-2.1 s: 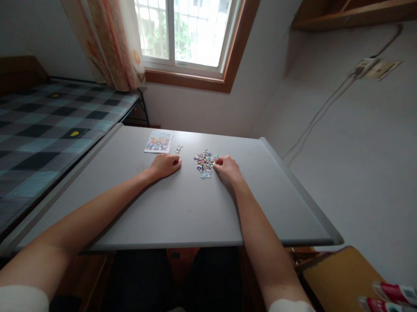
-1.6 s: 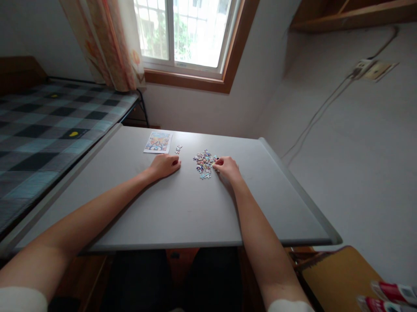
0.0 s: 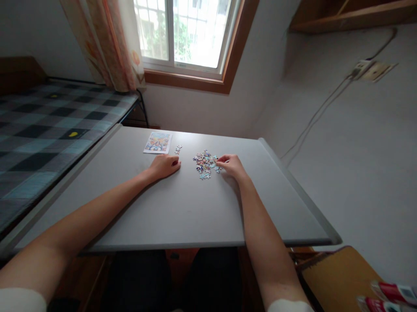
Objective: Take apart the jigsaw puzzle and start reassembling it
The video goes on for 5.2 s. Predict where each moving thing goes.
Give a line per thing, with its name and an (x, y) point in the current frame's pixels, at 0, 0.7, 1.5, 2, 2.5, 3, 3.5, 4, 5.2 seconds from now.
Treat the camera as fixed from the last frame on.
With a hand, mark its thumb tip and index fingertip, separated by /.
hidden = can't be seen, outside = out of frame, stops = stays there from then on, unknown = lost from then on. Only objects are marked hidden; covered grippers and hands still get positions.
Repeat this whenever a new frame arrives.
light blue jigsaw piece: hidden hidden hidden (204, 161) (192, 171) (192, 169) (187, 159) (187, 160) (192, 164)
left hand: (180, 163)/(174, 167) (180, 163)/(174, 167) (180, 163)/(174, 167) (188, 168)/(190, 160) (191, 177)/(197, 167) (191, 174)/(194, 166) (189, 163)/(188, 157) (189, 164)/(188, 159) (190, 168)/(191, 160)
right hand: (217, 163)/(217, 163) (213, 168)/(213, 166) (213, 163)/(212, 160) (205, 161)/(205, 155) (194, 170)/(192, 161) (195, 167)/(193, 161) (193, 169)/(189, 162) (193, 169)/(188, 162) (191, 167)/(192, 164)

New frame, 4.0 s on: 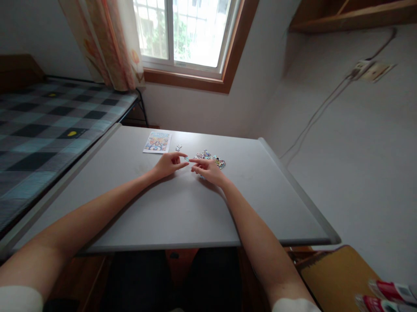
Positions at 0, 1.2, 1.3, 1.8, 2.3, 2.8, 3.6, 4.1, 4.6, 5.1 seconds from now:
light blue jigsaw piece: (186, 159) (191, 163) (191, 163) (191, 163) stops
left hand: (188, 164)/(188, 158) (189, 168)/(190, 160) (189, 167)/(190, 159) (188, 167)/(189, 163) stops

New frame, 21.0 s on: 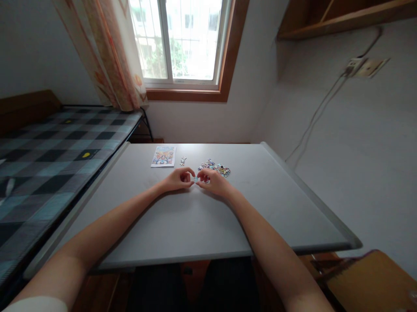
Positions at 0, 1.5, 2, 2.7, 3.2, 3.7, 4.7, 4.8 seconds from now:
light blue jigsaw piece: (195, 179) (195, 177) (179, 167) (178, 169) stops
left hand: (195, 184)/(194, 179) (194, 180)/(193, 176) (179, 169)/(178, 166) (178, 170)/(181, 170) (182, 173)/(185, 173) stops
right hand: (198, 183)/(198, 180) (204, 178)/(202, 175) (207, 175)/(206, 176) (219, 169)/(217, 169) (216, 175)/(217, 176) (209, 179)/(208, 176) (206, 180)/(208, 179) (206, 180)/(208, 179)

